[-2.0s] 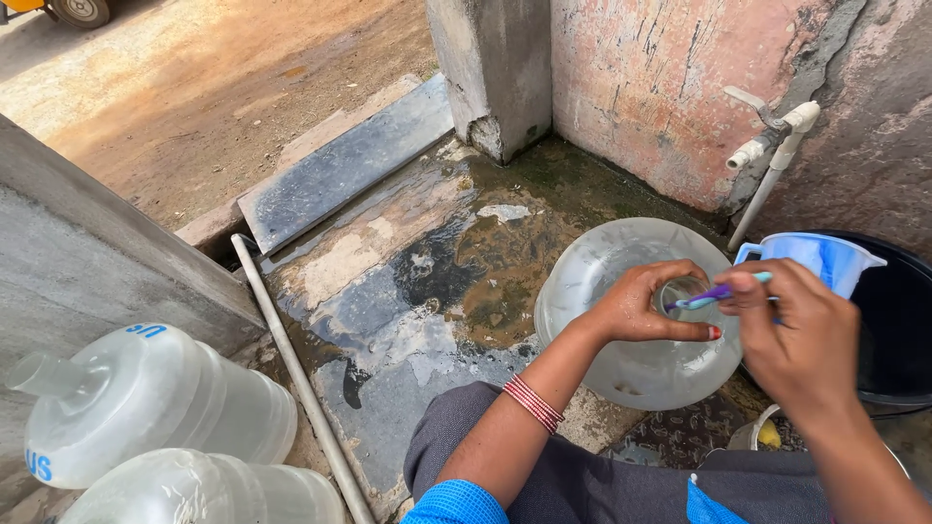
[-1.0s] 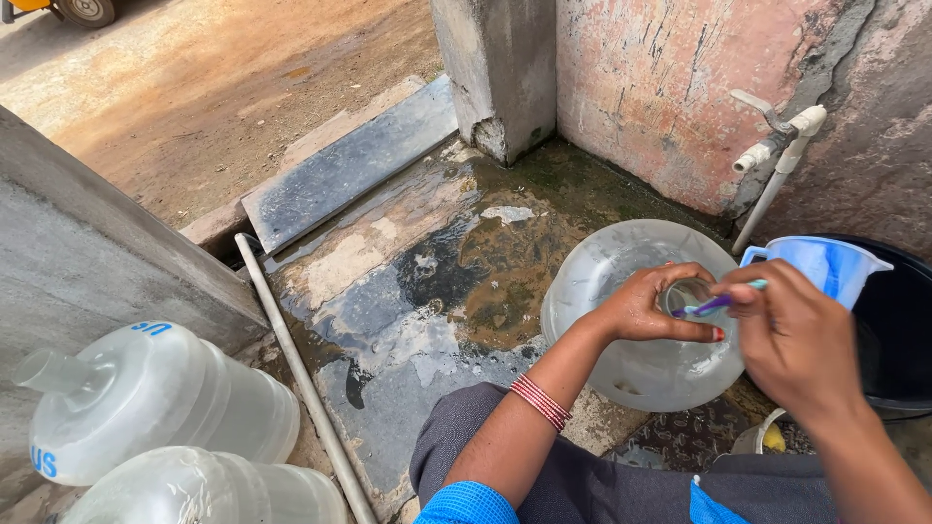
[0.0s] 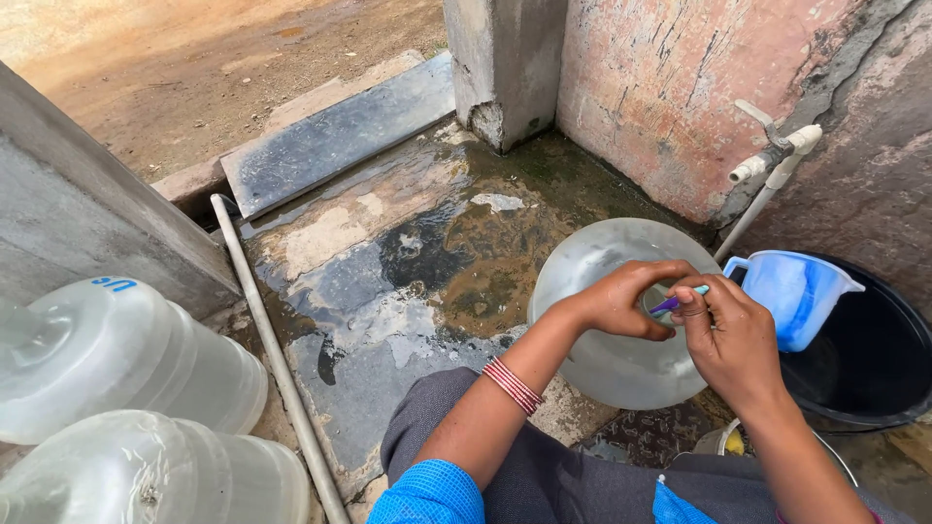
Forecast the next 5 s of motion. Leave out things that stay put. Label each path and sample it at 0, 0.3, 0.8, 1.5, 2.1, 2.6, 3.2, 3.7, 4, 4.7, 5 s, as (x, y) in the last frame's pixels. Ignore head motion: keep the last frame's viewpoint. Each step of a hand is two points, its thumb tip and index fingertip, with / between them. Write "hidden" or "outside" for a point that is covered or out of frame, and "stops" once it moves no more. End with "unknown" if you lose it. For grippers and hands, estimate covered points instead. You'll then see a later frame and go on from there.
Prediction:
purple and teal toothbrush: (673, 303) (678, 296) (684, 304) (743, 321) (694, 300) (763, 321) (695, 313) (707, 307) (688, 304) (729, 322) (705, 318)
left hand: (669, 332)/(697, 281) (699, 334)/(706, 282) (698, 338)/(702, 294) (697, 341)/(700, 296) (678, 342)/(694, 273) (694, 359)/(701, 308) (687, 358)/(694, 310) (691, 340)/(689, 281) (675, 341)/(687, 279) (681, 373)/(692, 321) (683, 367)/(694, 317)
right hand: (677, 290)/(673, 292) (683, 278)/(682, 283) (699, 282)/(691, 286) (770, 295)/(741, 306) (695, 284)/(689, 289) (790, 295)/(759, 307) (723, 300)/(709, 301) (728, 294)/(719, 292) (692, 289)/(687, 291) (758, 294)/(737, 303) (725, 300)/(712, 306)

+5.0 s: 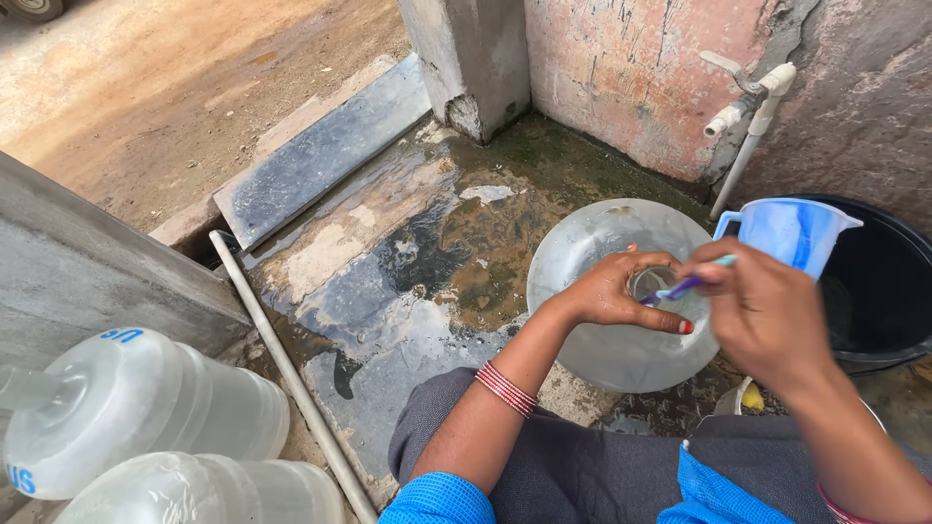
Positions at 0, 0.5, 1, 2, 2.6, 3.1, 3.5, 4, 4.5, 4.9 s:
purple and teal toothbrush: (684, 285) (683, 286) (668, 280) (663, 279) (660, 276) (664, 277) (703, 269) (687, 279) (664, 272) (677, 270)
large clear plastic water jug: (626, 295) (625, 293) (625, 290) (616, 291) (606, 287) (627, 301) (640, 293) (637, 292) (627, 286) (629, 293)
left hand: (678, 337)/(683, 284) (671, 327)/(678, 278) (667, 308)/(669, 247) (657, 335)/(677, 278) (635, 322)/(646, 244) (639, 334)/(675, 261) (684, 334)/(691, 272) (679, 329)/(686, 275) (663, 304)/(663, 243) (676, 333)/(682, 264)
right hand: (699, 265)/(691, 272) (697, 271)/(689, 275) (668, 275)/(674, 266) (678, 263)/(670, 265) (657, 268)/(661, 266) (664, 267)/(665, 264) (728, 245)/(710, 251) (699, 264)/(692, 266) (670, 264)/(667, 261) (692, 252)/(686, 256)

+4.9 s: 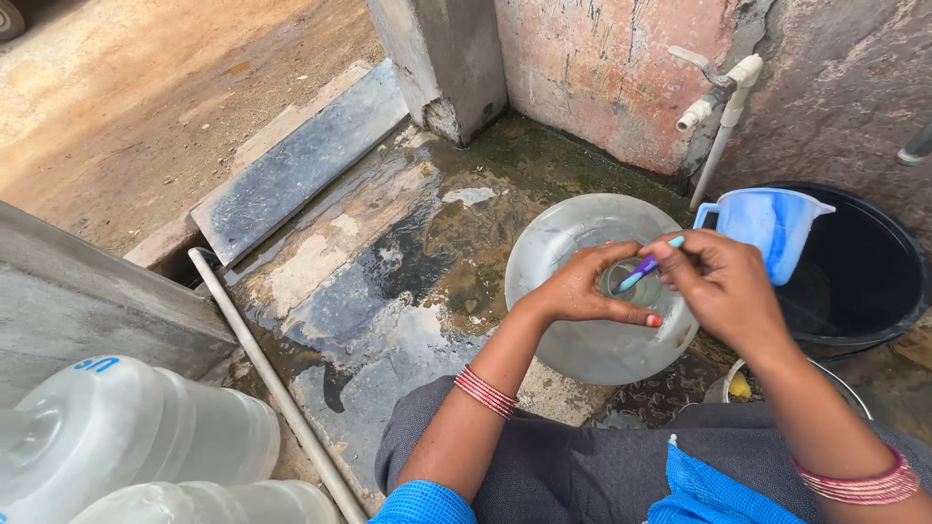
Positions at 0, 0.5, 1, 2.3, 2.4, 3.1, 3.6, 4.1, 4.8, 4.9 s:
purple and teal toothbrush: (647, 265) (630, 279) (624, 278) (658, 269) (687, 278) (647, 274) (638, 277) (674, 277) (640, 280) (659, 283)
left hand: (650, 327)/(653, 258) (637, 320)/(647, 272) (640, 307)/(630, 249) (654, 316)/(651, 265) (654, 316)/(651, 265) (654, 306)/(644, 250) (637, 324)/(650, 242) (653, 324)/(653, 272) stops
right hand: (659, 247)/(655, 251) (630, 270)/(628, 267) (620, 268)/(633, 269) (673, 252)/(664, 258) (711, 260)/(696, 267) (658, 259)/(652, 260) (639, 264)/(634, 264) (696, 256)/(684, 261) (649, 264)/(645, 265) (683, 267)/(673, 271)

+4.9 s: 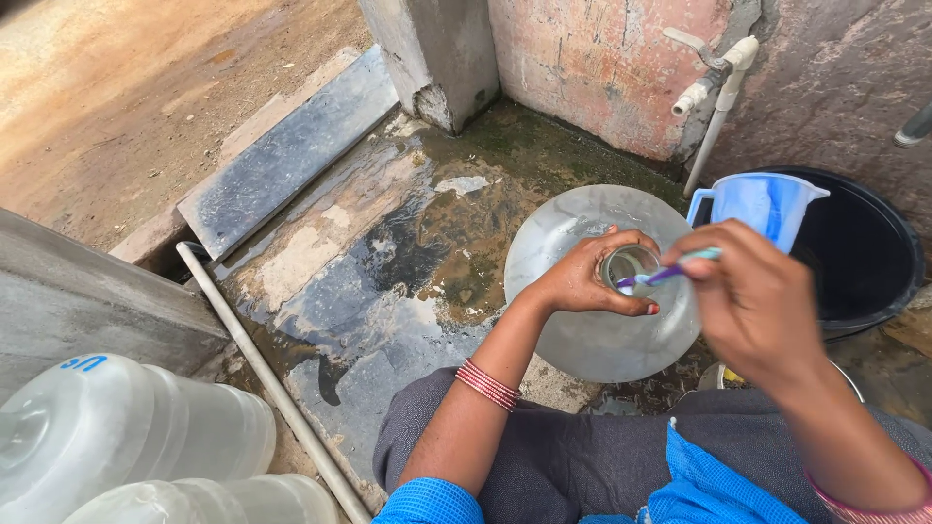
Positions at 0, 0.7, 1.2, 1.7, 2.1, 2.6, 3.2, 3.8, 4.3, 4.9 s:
purple and teal toothbrush: (663, 274) (633, 275) (665, 268) (676, 267) (663, 281) (667, 290) (664, 261) (633, 268) (649, 260) (630, 217)
large clear plastic water jug: (603, 284) (595, 291) (602, 285) (606, 286) (602, 286) (603, 286) (602, 279) (586, 300) (587, 293) (591, 285)
left hand: (650, 316)/(652, 265) (634, 322)/(650, 238) (644, 320)/(647, 267) (647, 319)/(652, 270) (647, 315)/(652, 265) (645, 314)/(651, 267) (654, 290)/(639, 230) (653, 323)/(661, 256) (654, 280)/(660, 259) (646, 241)/(655, 242)
right hand: (688, 256)/(676, 261) (637, 262)/(635, 261) (687, 248)/(677, 249) (700, 241)/(685, 256) (678, 266)/(669, 268) (684, 281)/(674, 281) (688, 245)/(675, 251) (629, 259)/(637, 261) (661, 242)/(660, 235) (673, 408)/(667, 409)

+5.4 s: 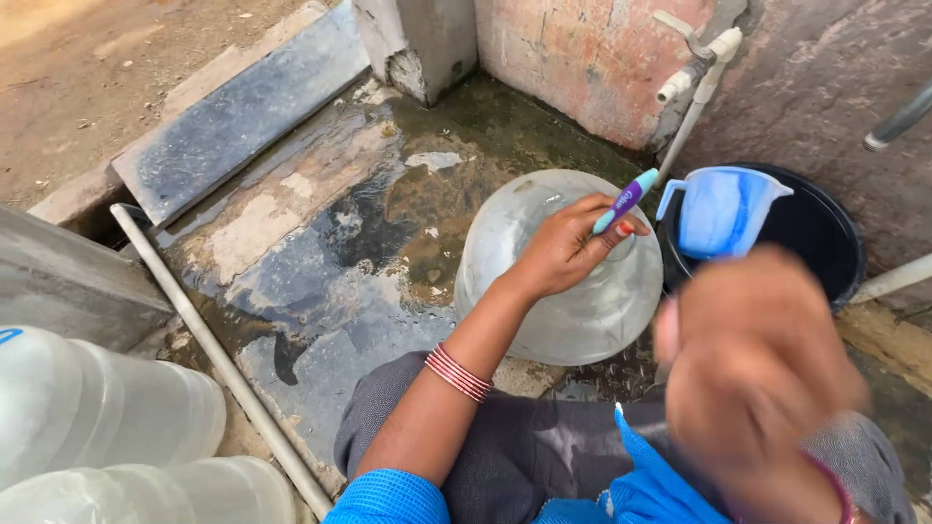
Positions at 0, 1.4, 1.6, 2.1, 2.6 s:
purple and teal toothbrush: (623, 204) (659, 236) (652, 244) (619, 237) (639, 246)
large clear plastic water jug: (559, 269) (567, 282) (571, 283) (572, 268) (578, 275)
left hand: (627, 235)/(639, 230) (630, 289)/(633, 247) (632, 306)/(638, 246) (615, 275)/(613, 213) (623, 309)/(629, 246)
right hand: (608, 268)/(667, 217) (684, 218)/(677, 211) (674, 226)/(671, 219) (629, 227)/(627, 219) (668, 223)/(654, 221)

